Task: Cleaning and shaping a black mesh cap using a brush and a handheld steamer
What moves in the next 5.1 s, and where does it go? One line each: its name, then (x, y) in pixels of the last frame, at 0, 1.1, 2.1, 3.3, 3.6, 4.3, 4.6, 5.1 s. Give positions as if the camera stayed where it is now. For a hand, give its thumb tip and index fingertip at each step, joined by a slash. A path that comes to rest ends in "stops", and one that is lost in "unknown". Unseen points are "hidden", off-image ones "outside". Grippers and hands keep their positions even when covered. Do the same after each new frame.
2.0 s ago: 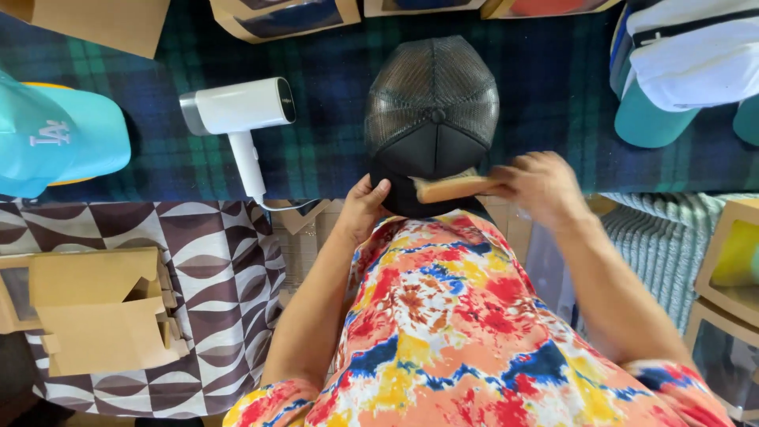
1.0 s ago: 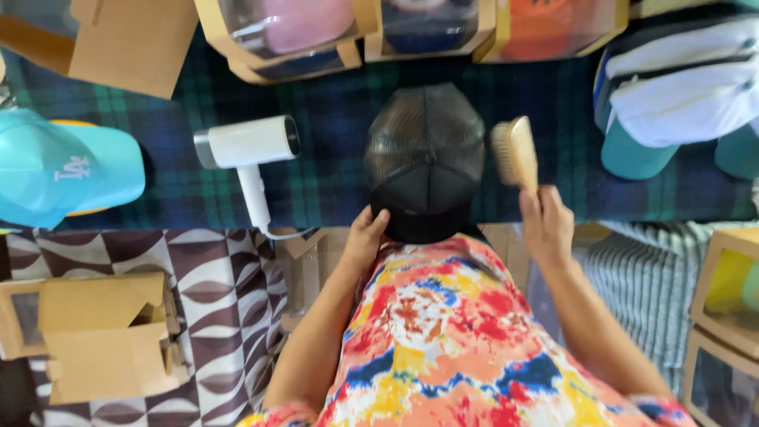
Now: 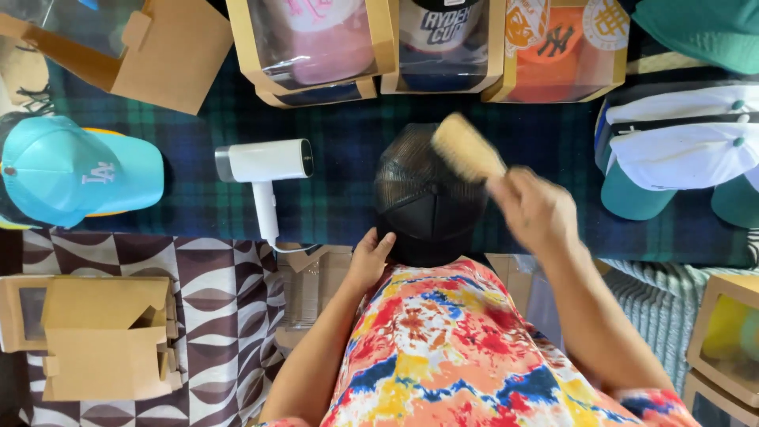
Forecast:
wooden brush: (474, 154) (437, 167) (444, 184) (501, 184) (504, 196) (512, 193) (501, 148) (481, 179)
left hand: (390, 233)/(386, 233) (458, 242)/(467, 229) (460, 244)/(468, 229) (450, 233)/(446, 210) stops
right hand: (494, 187)/(510, 191) (476, 184)/(469, 165) (481, 194)/(479, 177) (504, 212)/(496, 217) (508, 229)/(494, 236) (512, 222)/(506, 226) (506, 185)/(507, 185) (506, 208)/(501, 203)

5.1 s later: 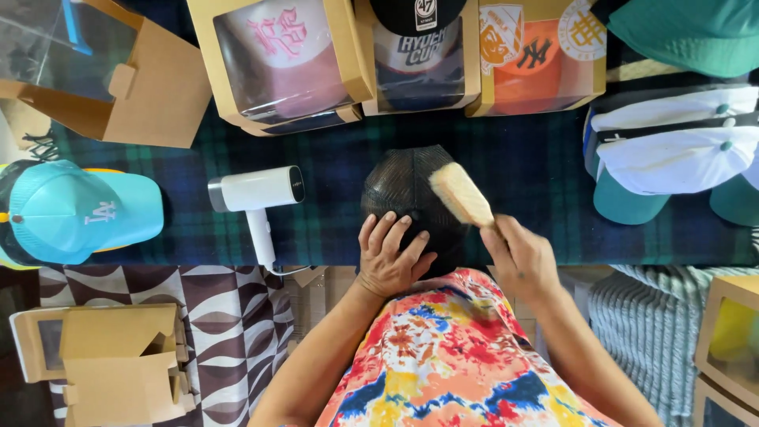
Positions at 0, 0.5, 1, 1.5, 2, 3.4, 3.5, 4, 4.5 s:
wooden brush: (466, 199) (468, 175) (425, 199) (406, 136) (372, 154) (406, 211) (370, 204) (411, 226) (390, 215)
left hand: (434, 257)/(429, 235) (448, 253)/(434, 220) (396, 212)/(393, 183) (390, 146)/(385, 150) (354, 175)/(351, 168) (385, 247)/(371, 218) (368, 242)/(358, 219) (393, 259)/(385, 232) (372, 255)/(352, 230)
right hand: (491, 227)/(487, 221) (481, 217)/(484, 206) (423, 243)/(421, 233) (421, 240)/(421, 232) (422, 240)/(420, 232) (422, 238)/(422, 230) (423, 237)/(421, 231) (422, 237)/(427, 235) (418, 240)/(417, 233)

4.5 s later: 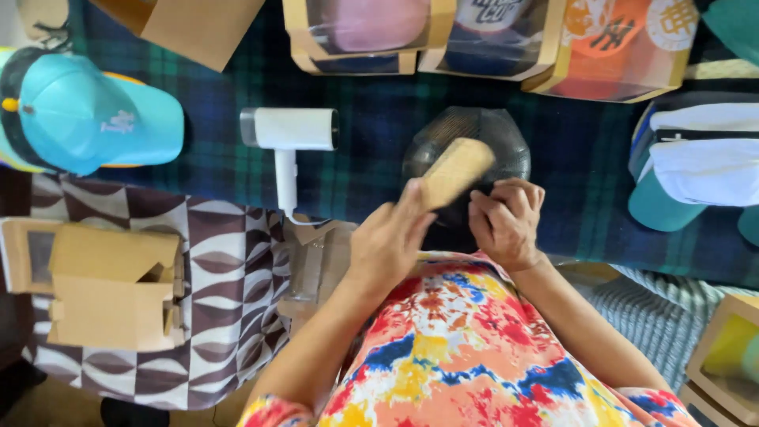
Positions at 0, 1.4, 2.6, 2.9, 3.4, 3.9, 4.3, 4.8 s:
wooden brush: (452, 176) (393, 129) (505, 106) (537, 143) (536, 158) (538, 218) (460, 237) (415, 242)
left hand: (422, 215)/(409, 185) (382, 164)/(376, 165) (430, 231)/(408, 203) (430, 231)/(409, 202) (429, 232)/(409, 203) (427, 231)/(414, 210) (426, 230)/(416, 214) (385, 208)/(413, 223)
right hand: (473, 207)/(473, 200) (474, 210)/(477, 198) (530, 137)/(527, 131) (550, 185)/(549, 173) (544, 199)/(535, 188) (527, 249)/(517, 249) (491, 263)/(498, 273) (444, 265)/(452, 255)

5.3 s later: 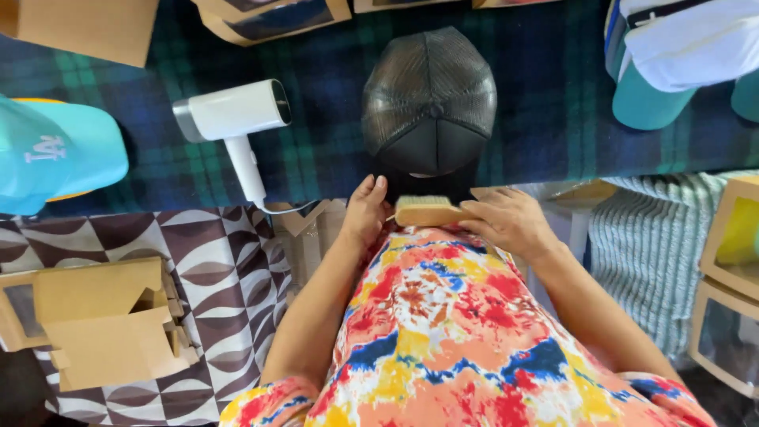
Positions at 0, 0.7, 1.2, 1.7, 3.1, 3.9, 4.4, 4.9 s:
black mesh cap: (429, 116) (430, 129) (429, 128) (402, 103) (465, 113) (489, 129) (480, 138) (488, 127)
wooden brush: (432, 212) (500, 76) (527, 82) (536, 79) (536, 79) (533, 106) (487, 56) (453, 139)
left hand: (383, 181)/(389, 182) (381, 185)/(387, 189) (364, 156)/(355, 142) (333, 124)/(325, 103) (420, 142)/(416, 144) (450, 168)/(430, 152) (439, 171)/(425, 159) (440, 168)/(429, 153)
right hand: (476, 212)/(479, 206) (518, 95)/(524, 103) (521, 111)/(532, 97) (462, 49)/(441, 50) (538, 100)/(523, 90) (569, 133)/(567, 135) (513, 86)/(514, 104) (488, 143)/(490, 150)

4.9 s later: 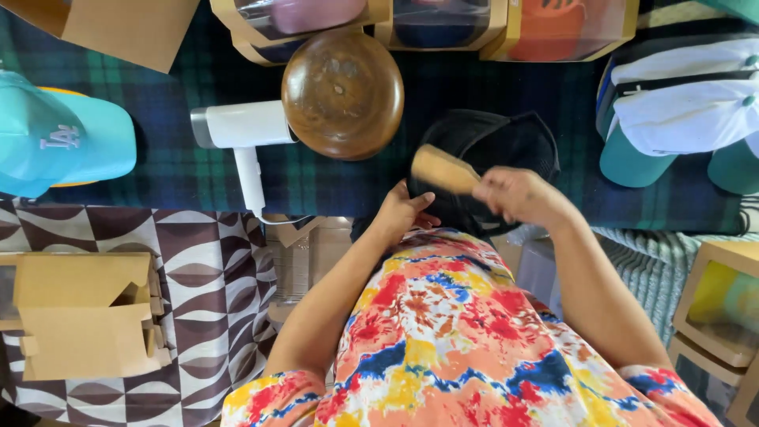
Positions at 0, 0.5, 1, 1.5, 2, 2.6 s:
black mesh cap: (484, 166) (488, 169) (494, 177) (472, 180) (480, 171) (487, 175)
wooden brush: (449, 173) (445, 175) (444, 203) (514, 85) (488, 128) (448, 177)
left hand: (435, 198)/(426, 183) (443, 213)/(437, 200) (432, 212)/(426, 190) (433, 219)/(426, 211) (439, 211)/(432, 205) (438, 217)/(435, 208)
right hand: (482, 181)/(484, 188) (475, 188)/(479, 190) (466, 217)/(469, 220) (507, 124)/(503, 142) (498, 159)/(498, 178) (469, 189)/(481, 195)

